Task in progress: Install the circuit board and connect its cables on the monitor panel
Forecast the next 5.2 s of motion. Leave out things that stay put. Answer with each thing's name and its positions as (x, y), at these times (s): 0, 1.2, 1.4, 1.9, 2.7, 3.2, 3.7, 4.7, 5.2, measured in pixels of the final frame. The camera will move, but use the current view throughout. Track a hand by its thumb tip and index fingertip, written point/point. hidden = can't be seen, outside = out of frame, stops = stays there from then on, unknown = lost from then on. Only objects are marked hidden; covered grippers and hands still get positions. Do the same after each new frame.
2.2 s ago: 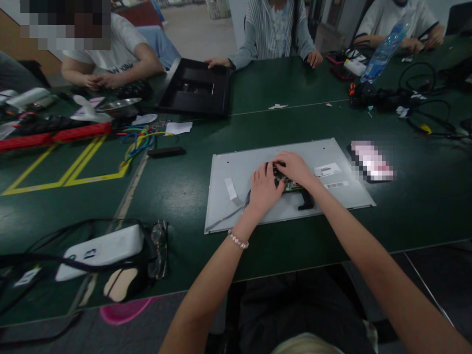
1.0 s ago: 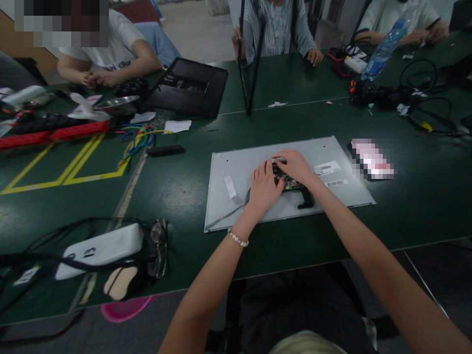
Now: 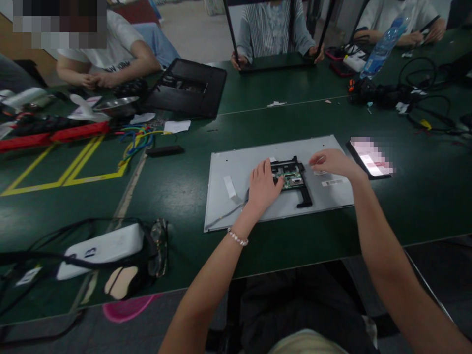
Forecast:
left hand: (280, 177)/(270, 159) (282, 175)/(275, 158) (297, 184)/(297, 168) (304, 192)/(306, 181) stops
right hand: (314, 168)/(310, 166) (310, 171)/(308, 171) (310, 173)/(308, 173) (310, 175)/(306, 175) stops

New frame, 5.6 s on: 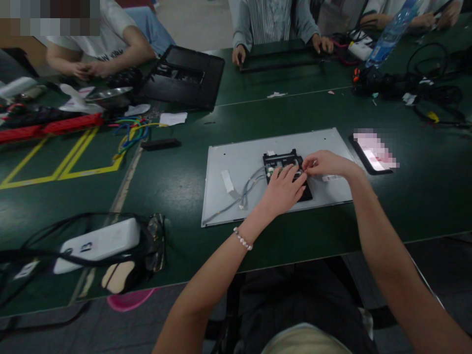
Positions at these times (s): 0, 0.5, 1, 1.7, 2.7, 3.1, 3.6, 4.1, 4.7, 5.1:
white tape strip: (227, 181) (227, 181) (227, 181) (227, 181) (227, 181) (227, 181) (226, 188) (221, 194) (226, 194) (231, 179)
left hand: (304, 187)/(306, 176) (304, 187)/(306, 175) (304, 187)/(306, 176) (303, 187)/(305, 177) (300, 181)/(304, 170) (232, 164)/(233, 153) (230, 180)/(232, 174) (229, 183)/(231, 178) (224, 186)/(228, 181) (223, 175)/(222, 172)
right hand: (309, 173)/(304, 174) (309, 173)/(304, 173) (308, 172)/(305, 173) (293, 158)/(287, 157) (293, 158)/(287, 159) (292, 158)/(286, 158) (293, 158)/(286, 157) (294, 158)/(286, 157) (294, 158)/(287, 157) (296, 152)/(288, 150)

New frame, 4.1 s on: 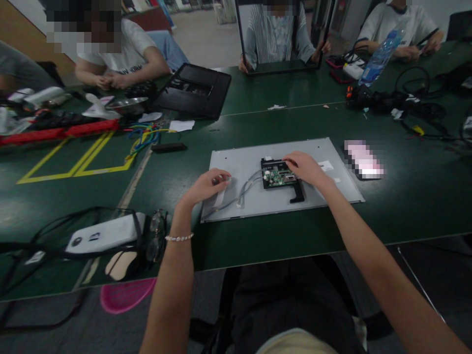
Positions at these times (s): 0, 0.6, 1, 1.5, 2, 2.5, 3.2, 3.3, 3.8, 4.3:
white tape strip: (221, 195) (225, 195) (231, 181) (248, 185) (245, 183) (247, 186) stops
left hand: (228, 184)/(231, 180) (224, 186)/(228, 183) (223, 176)/(223, 174) (238, 177)/(239, 175) (239, 177)/(242, 174) (241, 179)/(245, 175) (247, 184)/(250, 183) stops
right hand: (288, 163)/(282, 162) (288, 163)/(283, 163) (290, 157)/(283, 156) (266, 180)/(257, 178) (259, 197)/(250, 199) (256, 197)/(253, 200) (257, 196)/(253, 199) (257, 198)/(253, 200) (254, 201)/(250, 200) (253, 201)/(250, 200)

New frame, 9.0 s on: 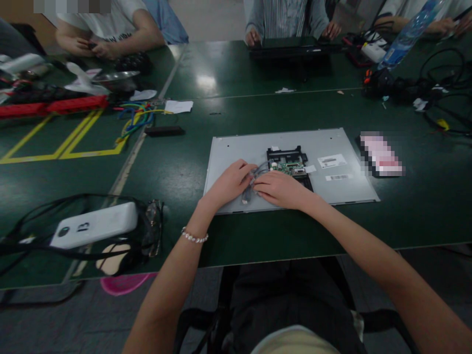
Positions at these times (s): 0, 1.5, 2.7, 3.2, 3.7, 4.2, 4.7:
white tape strip: (251, 180) (252, 180) (250, 177) (250, 177) (250, 177) (245, 178) (241, 177)
left hand: (251, 177)/(259, 169) (250, 176)/(259, 169) (243, 171)/(248, 164) (246, 169)/(248, 169) (245, 172)/(250, 171) (239, 169)/(246, 170) (236, 167)/(243, 167)
right hand: (260, 194)/(254, 192) (260, 194)/(254, 192) (260, 193)/(253, 193) (260, 193)/(253, 193) (260, 194)/(253, 192) (271, 176)/(263, 174) (303, 152)/(297, 154)

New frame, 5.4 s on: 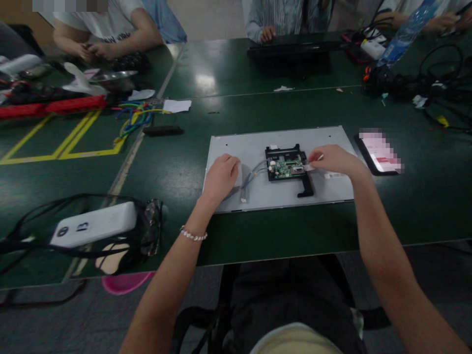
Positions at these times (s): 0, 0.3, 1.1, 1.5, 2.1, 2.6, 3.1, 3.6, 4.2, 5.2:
left hand: (237, 166)/(242, 166) (237, 166)/(242, 167) (239, 166)/(242, 167) (239, 166)/(242, 167) (239, 164)/(242, 158) (265, 186)/(271, 169) (263, 186)/(270, 171) (261, 185)/(270, 172) stops
right hand: (313, 164)/(309, 165) (311, 172)/(306, 170) (293, 154)/(289, 142) (281, 167)/(275, 155) unknown

